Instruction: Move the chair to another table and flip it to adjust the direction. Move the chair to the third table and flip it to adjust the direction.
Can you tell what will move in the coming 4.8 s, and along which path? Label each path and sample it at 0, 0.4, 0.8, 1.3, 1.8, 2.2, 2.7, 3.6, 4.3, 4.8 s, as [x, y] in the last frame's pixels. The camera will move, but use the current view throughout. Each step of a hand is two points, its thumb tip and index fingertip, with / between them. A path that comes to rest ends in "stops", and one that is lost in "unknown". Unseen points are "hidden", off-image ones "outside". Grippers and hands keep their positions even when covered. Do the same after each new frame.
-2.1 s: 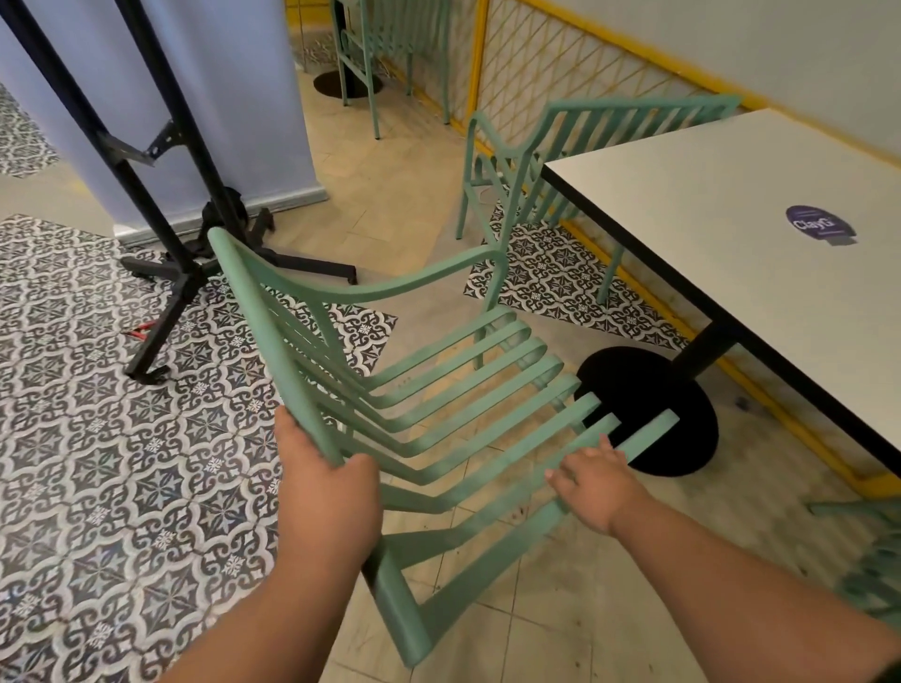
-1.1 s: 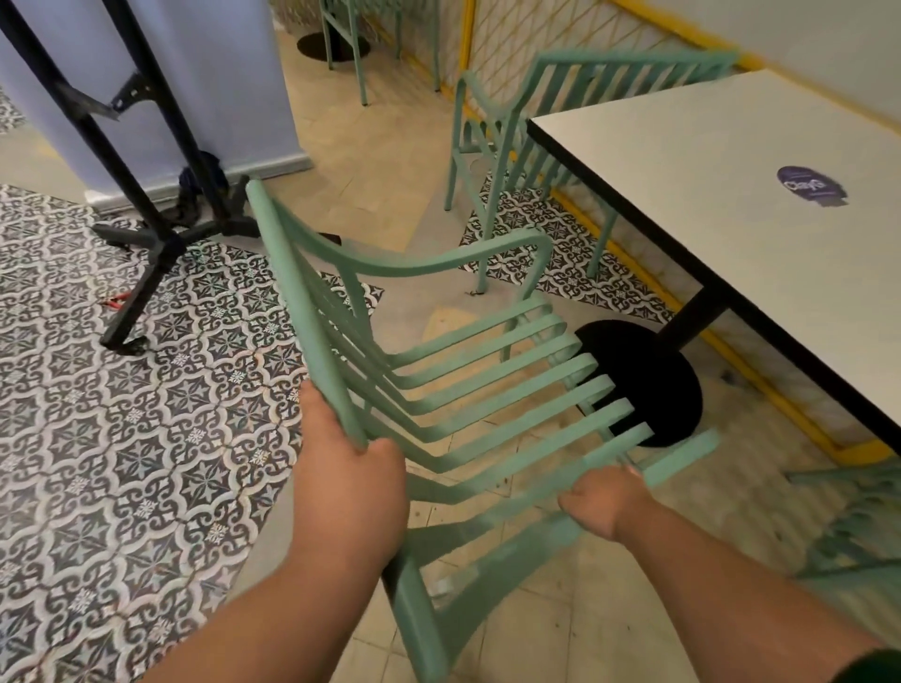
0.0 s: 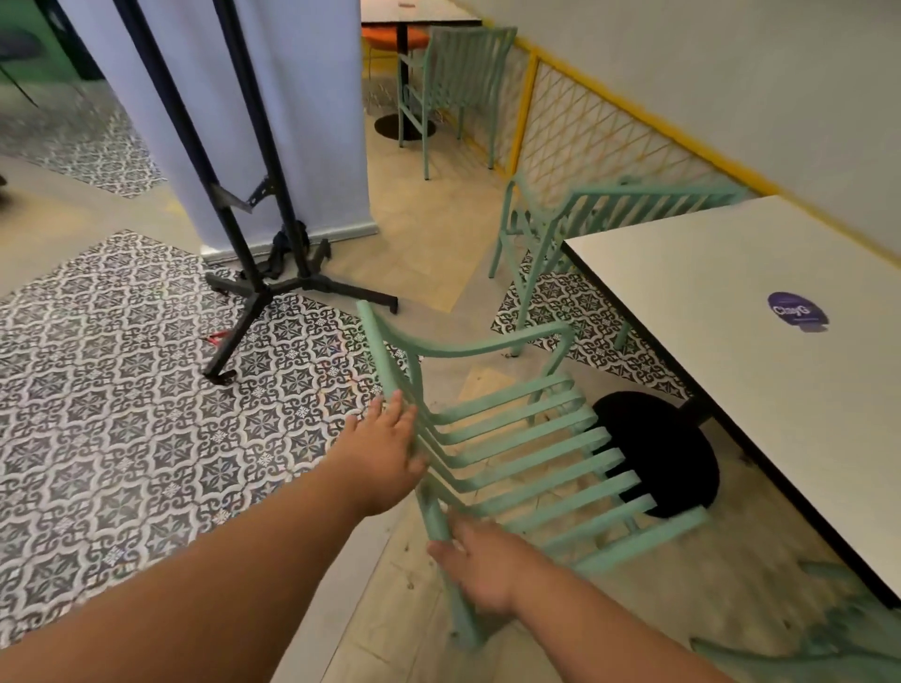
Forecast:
mint green slatted armchair: [570, 232] [570, 232] [570, 232] [570, 232] [570, 232] [570, 232] [570, 232] [570, 232] [591, 231] [591, 233]
left hand: [427, 449]/[412, 395] [277, 290]/[267, 236] [263, 216]/[274, 164] [339, 169]/[349, 132] [362, 112]/[378, 86] [415, 91]/[434, 73] [480, 76]/[494, 63] [563, 144]/[575, 135] [590, 176]/[591, 206] [582, 190]/[569, 208]
right hand: [425, 534]/[442, 504] [429, 381]/[464, 364] [380, 278]/[426, 254] [457, 228]/[495, 223] [465, 170]/[501, 175] [486, 152]/[521, 161] [542, 118]/[573, 124] [599, 163]/[615, 177] [621, 179]/[620, 203] [618, 174]/[619, 200]

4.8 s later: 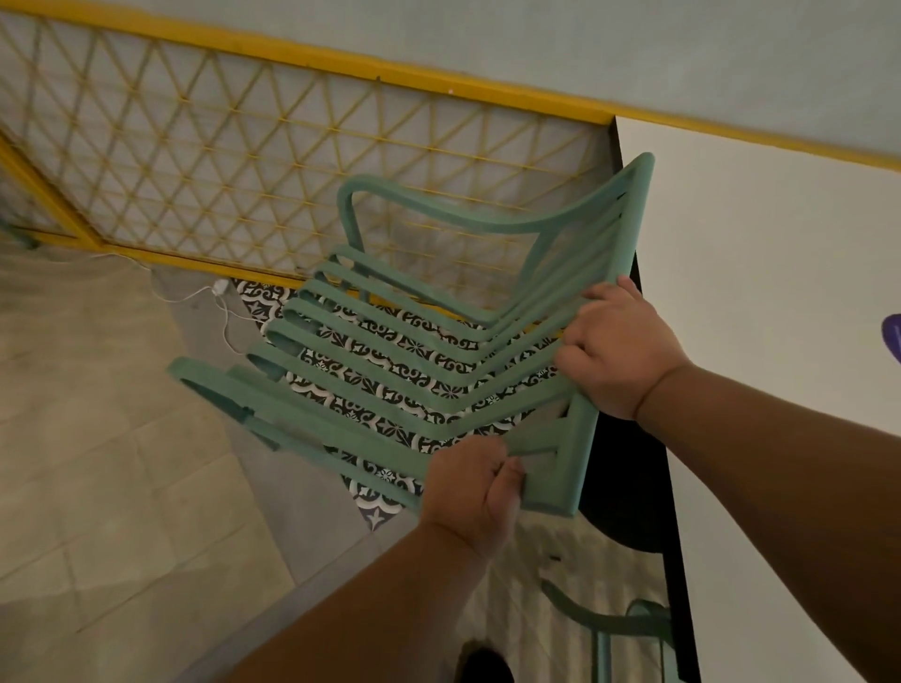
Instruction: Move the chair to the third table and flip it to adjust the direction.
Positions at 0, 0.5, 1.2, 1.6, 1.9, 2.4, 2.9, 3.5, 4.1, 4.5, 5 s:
mint green slatted armchair: [448, 363] [436, 382] [411, 387] [413, 373] [424, 373] [426, 380] [416, 394] [386, 404] [391, 383] stops
left hand: [519, 446]/[502, 481] [489, 498]/[464, 529] [369, 505]/[353, 539] [472, 516]/[459, 488] [451, 510]/[455, 465] [451, 501]/[463, 465] [394, 543]/[424, 480] [249, 564]/[311, 503] [411, 473]/[408, 467] [413, 470]/[406, 469] [397, 479]/[393, 482]
right hand: [562, 348]/[573, 374] [534, 378]/[552, 410] [444, 410]/[474, 442] [453, 401]/[502, 432] [525, 322]/[573, 343] [551, 302]/[598, 314] [536, 331]/[582, 347] [496, 375]/[549, 415] [485, 376]/[548, 410] [540, 375]/[608, 389] [529, 382]/[612, 402]

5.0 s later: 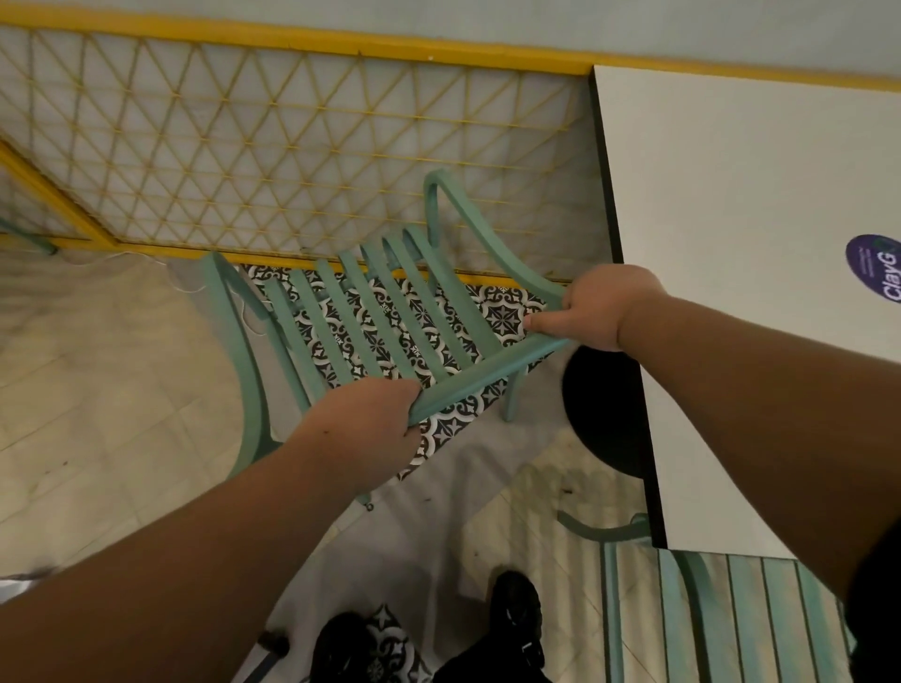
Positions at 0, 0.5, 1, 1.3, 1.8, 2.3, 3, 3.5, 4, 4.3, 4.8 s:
mint green slatted armchair: [401, 349] [387, 370] [386, 368] [383, 361] [391, 356] [389, 356] [390, 359] [382, 357] [379, 352] [377, 357] [385, 360]
left hand: [415, 412]/[411, 414] [385, 445]/[379, 448] [357, 439]/[355, 440] [354, 433]/[350, 434] [421, 435]/[396, 432] [404, 422]/[397, 424] [362, 428]/[360, 422] [304, 425]/[313, 409] [305, 420]/[281, 398] [316, 370]/[273, 393] [261, 359]/[139, 358]
right hand: [517, 325]/[592, 337] [506, 371]/[584, 392] [497, 378]/[573, 412] [492, 371]/[565, 413] [512, 372]/[514, 370] [530, 391]/[552, 392] [510, 404]/[529, 404] [461, 435]/[483, 443] [439, 449]/[454, 438] [440, 427]/[464, 406] [468, 413]/[492, 395]

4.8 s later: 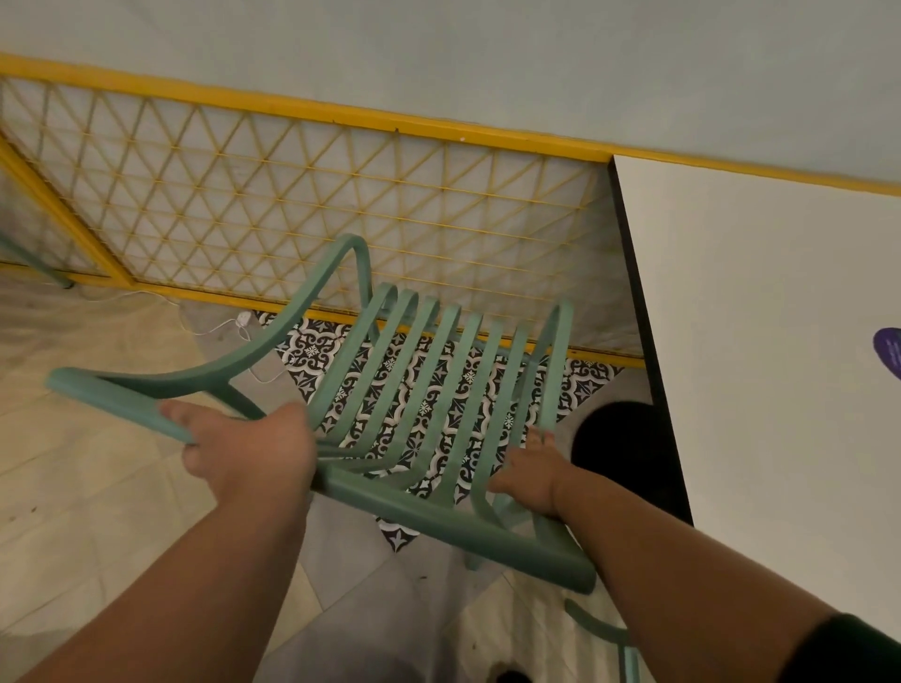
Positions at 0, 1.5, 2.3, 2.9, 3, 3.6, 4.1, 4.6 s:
mint green slatted armchair: [405, 427] [380, 404] [386, 408] [377, 411] [377, 414] [381, 407] [391, 400] [390, 397]
left hand: [280, 420]/[152, 412] [209, 335]/[171, 301] [326, 425]/[256, 392] [309, 423]/[271, 384] [309, 422]/[274, 385] [267, 412]/[251, 369] [255, 385]/[259, 346] [282, 458]/[223, 391]
right hand: [488, 489]/[509, 468] [397, 478]/[426, 486] [403, 479]/[418, 494] [443, 458]/[481, 447] [462, 477]/[485, 440] [426, 504]/[466, 453] [396, 511]/[454, 461] [404, 506]/[457, 483]

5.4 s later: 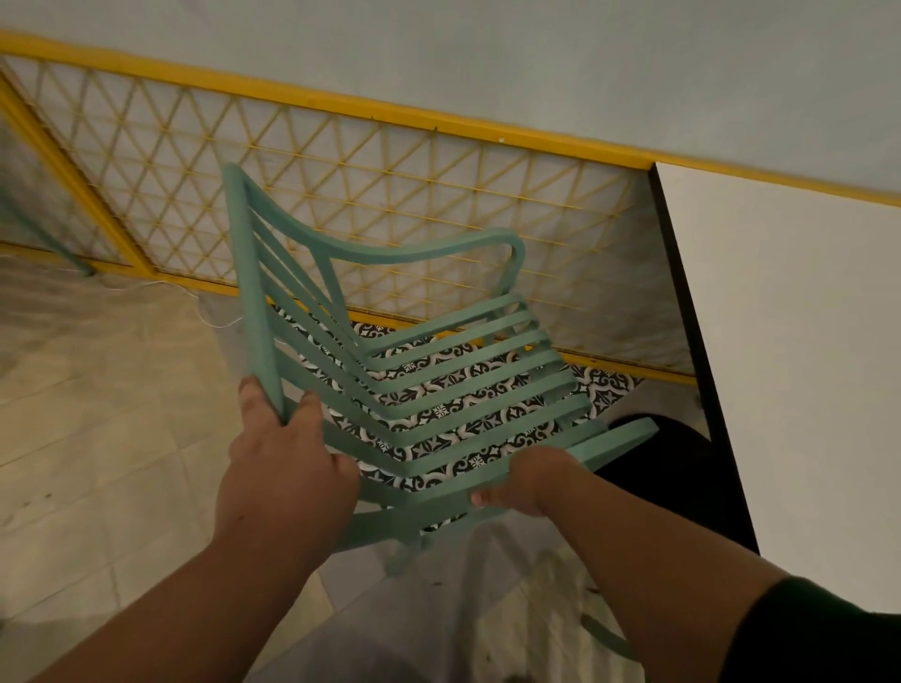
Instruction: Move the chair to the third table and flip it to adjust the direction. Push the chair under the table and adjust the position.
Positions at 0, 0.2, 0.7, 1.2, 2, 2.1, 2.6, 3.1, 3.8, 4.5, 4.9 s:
mint green slatted armchair: [415, 401] [417, 401] [423, 391] [428, 382] [425, 373] [422, 365] [414, 359] stops
left hand: [332, 445]/[303, 387] [325, 440]/[300, 383] [300, 406]/[286, 350] [269, 356]/[272, 307] [260, 318]/[270, 272] [261, 318]/[253, 276] [108, 377]/[143, 314] [199, 221]/[234, 187] [226, 109]/[273, 92] [296, 106]/[346, 101] [283, 112]/[332, 114]
right hand: [466, 500]/[524, 492] [465, 501]/[522, 491] [446, 491]/[508, 482] [415, 473]/[474, 477] [414, 442]/[451, 476] [443, 437]/[465, 468] [418, 469]/[447, 485] [419, 340]/[456, 347] [386, 279]/[445, 313] [325, 246]/[386, 302] [242, 234]/[284, 294]

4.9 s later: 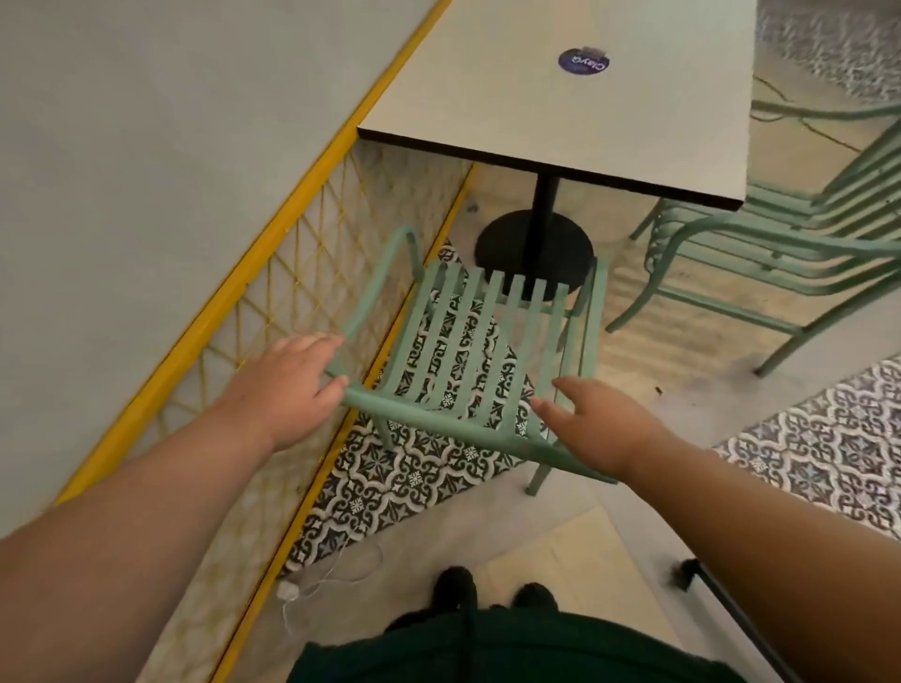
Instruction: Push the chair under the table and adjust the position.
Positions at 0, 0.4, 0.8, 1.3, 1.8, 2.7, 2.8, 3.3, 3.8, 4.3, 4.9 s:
mint green slatted armchair: [465, 373] [465, 373] [462, 363] [460, 362] [459, 351] [461, 314] [461, 311] [458, 314] [458, 314] [465, 286] [465, 278]
left hand: [343, 374]/[339, 335] [341, 346]/[347, 310] [338, 370]/[320, 392] [332, 363]/[307, 389] [328, 348]/[308, 366] [336, 287]/[318, 306] [333, 287]/[316, 304] [354, 286]/[334, 299] [346, 282]/[324, 303] [360, 251]/[339, 270] [355, 238]/[338, 258]
right hand: [533, 395]/[556, 386] [510, 392]/[539, 387] [478, 408]/[504, 450] [499, 410]/[508, 442] [494, 388]/[503, 419] [486, 324]/[494, 350] [483, 323]/[491, 349] [466, 318]/[513, 353] [483, 321]/[511, 367] [495, 283]/[519, 322] [489, 273]/[515, 314]

